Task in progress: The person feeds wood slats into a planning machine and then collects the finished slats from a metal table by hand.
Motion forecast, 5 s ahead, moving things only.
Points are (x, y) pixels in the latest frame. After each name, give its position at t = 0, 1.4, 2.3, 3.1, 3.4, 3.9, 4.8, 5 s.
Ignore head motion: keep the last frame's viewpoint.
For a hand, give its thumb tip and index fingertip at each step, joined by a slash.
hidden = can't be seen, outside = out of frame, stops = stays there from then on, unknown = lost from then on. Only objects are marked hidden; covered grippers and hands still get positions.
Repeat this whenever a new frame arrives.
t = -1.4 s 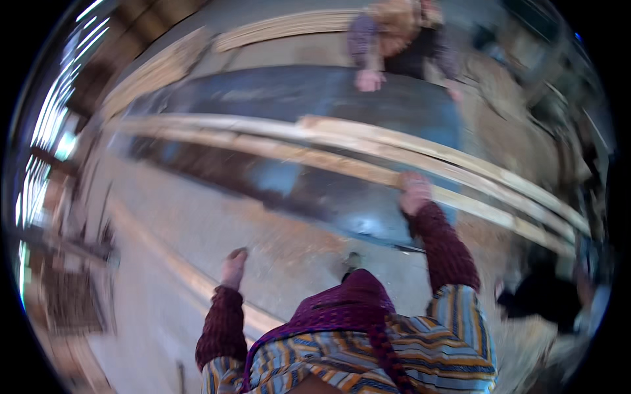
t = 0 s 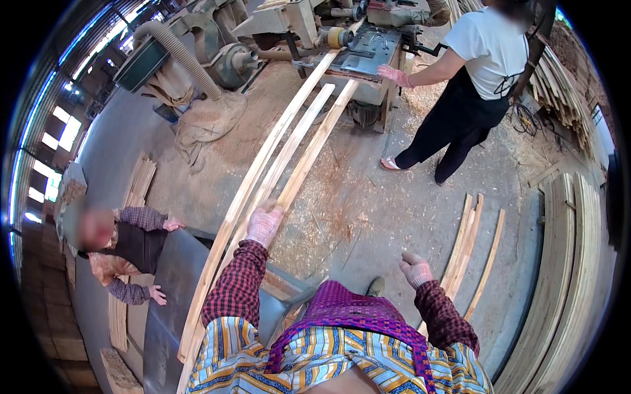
long pale wooden slat: (284, 202) (340, 98) (348, 72) (348, 73) (348, 73) (349, 73) (356, 62) (355, 62)
long pale wooden slat: (261, 194) (327, 93) (333, 61) (335, 62) (334, 62) (335, 62) (342, 52) (341, 52)
left hand: (279, 209)/(275, 203) (330, 98)/(326, 107) (322, 92)/(320, 99) (324, 90)/(324, 100) (324, 90)/(324, 100) (326, 88)/(326, 100) (334, 94)/(329, 103) (334, 93)/(330, 101)
right hand: (400, 264)/(403, 255) (355, 75)/(353, 80) (356, 53)/(354, 56) (357, 54)/(356, 56) (356, 54)/(356, 57) (357, 55)/(357, 57) (381, 29)/(347, 32) (378, 31)/(348, 31)

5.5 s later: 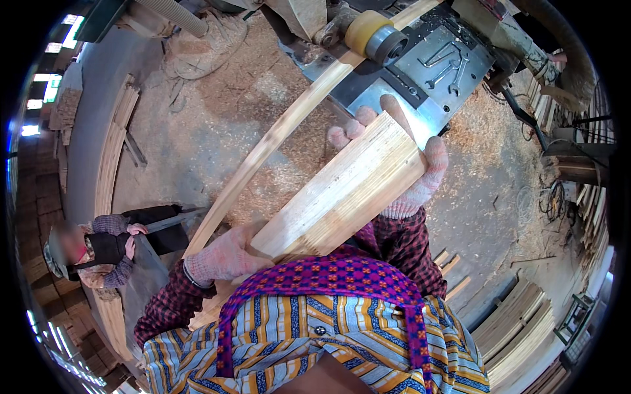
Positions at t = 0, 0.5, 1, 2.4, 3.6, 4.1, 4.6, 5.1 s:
long pale wooden slat: (343, 219) (347, 217) (348, 222) (342, 222) (316, 215) (323, 194) (327, 204) (336, 208)
long pale wooden slat: (320, 194) (326, 192) (328, 198) (324, 198) (300, 196) (306, 177) (309, 186) (320, 192)
left hand: (276, 265)/(280, 229) (313, 237)/(316, 217) (305, 246)/(302, 226) (323, 229)/(319, 208) (306, 225)/(305, 197) (282, 228)/(280, 214) (289, 239)/(288, 218) (299, 234)/(298, 212)
right hand: (452, 148)/(388, 100) (450, 148)/(377, 98) (450, 141)/(386, 125) (374, 146)/(381, 159) (395, 146)/(377, 125) (397, 145)/(369, 117) (403, 149)/(377, 125) (410, 165)/(386, 128)

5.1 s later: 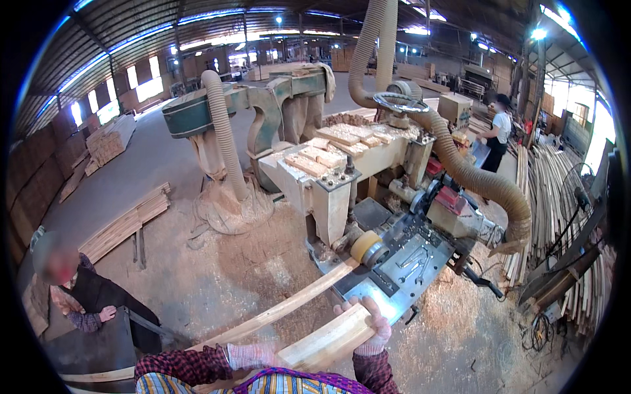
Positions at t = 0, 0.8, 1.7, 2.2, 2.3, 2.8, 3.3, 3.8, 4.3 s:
long pale wooden slat: (325, 353) (319, 357) (320, 354) (321, 357) (321, 353) (321, 350) (295, 352) (255, 391) outside
long pale wooden slat: (315, 341) (306, 342) (307, 339) (309, 343) (310, 339) (310, 335) (290, 338) (252, 381) (208, 392)
left hand: (289, 372)/(289, 360) (279, 375)/(279, 364) (284, 369)/(284, 360) (284, 373)/(283, 362) (282, 375)/(282, 362) (276, 376)/(279, 360) (274, 362)/(278, 352) (292, 371)/(289, 368) (290, 356)/(278, 344)
right hand: (377, 320)/(365, 300) (354, 305)/(361, 317) (369, 296)/(360, 316) (408, 303)/(372, 301) (402, 309)/(359, 297) (388, 302)/(362, 296) (374, 298)/(350, 286) (347, 326)/(341, 322) (364, 311)/(355, 312)

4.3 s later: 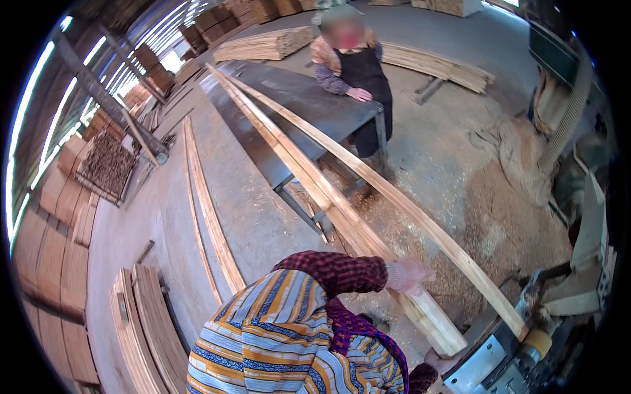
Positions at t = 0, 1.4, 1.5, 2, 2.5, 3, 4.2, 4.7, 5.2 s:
long pale wooden slat: (340, 225) (330, 161) (330, 161) (330, 161) (330, 161) (235, 93) (226, 99) (229, 109) (239, 125)
long pale wooden slat: (347, 215) (331, 152) (331, 152) (331, 152) (331, 152) (248, 94) (238, 100) stops
left hand: (417, 292)/(428, 275) (248, 218)/(250, 220) (245, 215)/(248, 218) (225, 204)/(227, 206) (201, 176)/(204, 179) (208, 131)/(209, 135) (221, 95)/(224, 92) (217, 98)/(221, 96) (225, 107)/(227, 107)
right hand: (462, 354)/(460, 343) (258, 187)/(264, 186) (254, 181)/(260, 180) (245, 153)/(251, 153) (238, 128)/(242, 124) (252, 102)/(259, 101) (227, 110)/(236, 108) (230, 116)/(236, 114) (235, 105)/(242, 101)

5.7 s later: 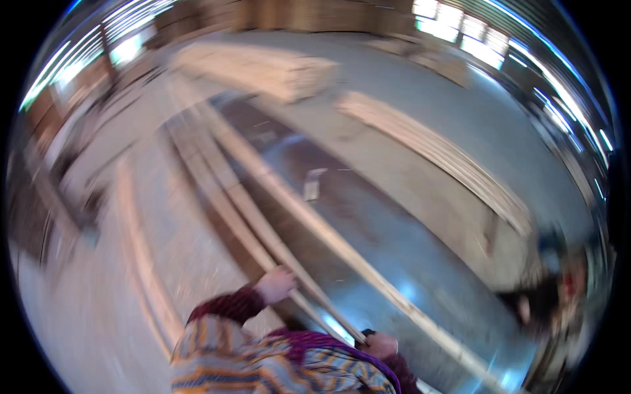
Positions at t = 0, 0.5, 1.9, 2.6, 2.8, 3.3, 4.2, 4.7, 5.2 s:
long pale wooden slat: (286, 291) (285, 296) (352, 334) (284, 272) (285, 268) (297, 288) (385, 358) (397, 364) (393, 366)
long pale wooden slat: (299, 276) (299, 279) (349, 327) (289, 268) (290, 265) (304, 283) (382, 355) (389, 363) (385, 364)
long pale wooden slat: (335, 241) (335, 241) (335, 241) (306, 226) (294, 234) (291, 266) (426, 345) (436, 344) (428, 353)
left hand: (283, 294)/(286, 288) (286, 287)/(297, 276) (289, 297)/(296, 280) (307, 305)/(306, 289) (311, 302)/(311, 285) (308, 301)/(319, 281) (297, 288)/(299, 280) (307, 285)/(291, 284) (295, 284)/(293, 281)
right hand: (357, 344)/(364, 342) (372, 355)/(382, 353) (386, 357)/(393, 352) (347, 296)/(360, 285) (338, 296)/(352, 289) (384, 338)/(387, 342) (361, 346)/(375, 337) (356, 353)/(374, 337) (356, 350)/(373, 336)

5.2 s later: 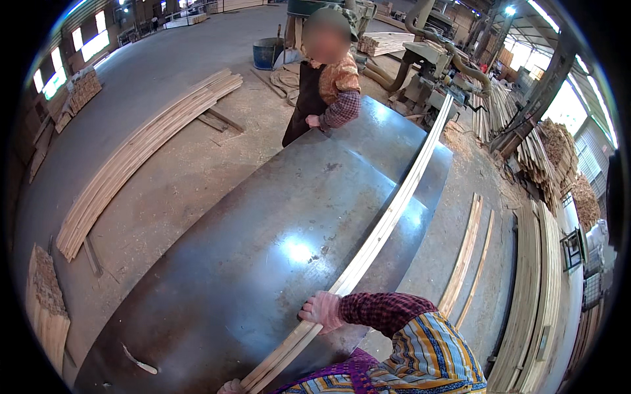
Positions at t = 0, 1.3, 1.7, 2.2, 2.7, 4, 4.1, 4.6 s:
long pale wooden slat: (341, 295) (305, 344) (302, 350) (278, 371) outside (289, 301) (299, 289) (306, 275)
long pale wooden slat: (337, 292) (300, 340) (298, 346) (274, 367) outside (284, 295) (294, 284) (301, 270)
long pale wooden slat: (333, 288) (285, 326) (279, 331) (261, 363) outside (279, 293) (289, 280) (299, 267)
left hand: (245, 389)/(242, 390) (260, 389)/(245, 381) (267, 389)/(250, 383) (272, 393)/(252, 388) outside/(223, 388) (283, 323)/(256, 298) (298, 306)/(271, 285) (299, 294)/(279, 281)
right hand: (318, 333)/(301, 314) (283, 347)/(264, 329) (271, 349)/(269, 335) (278, 355)/(277, 345) (306, 350)/(287, 330) (353, 294)/(361, 270) stops

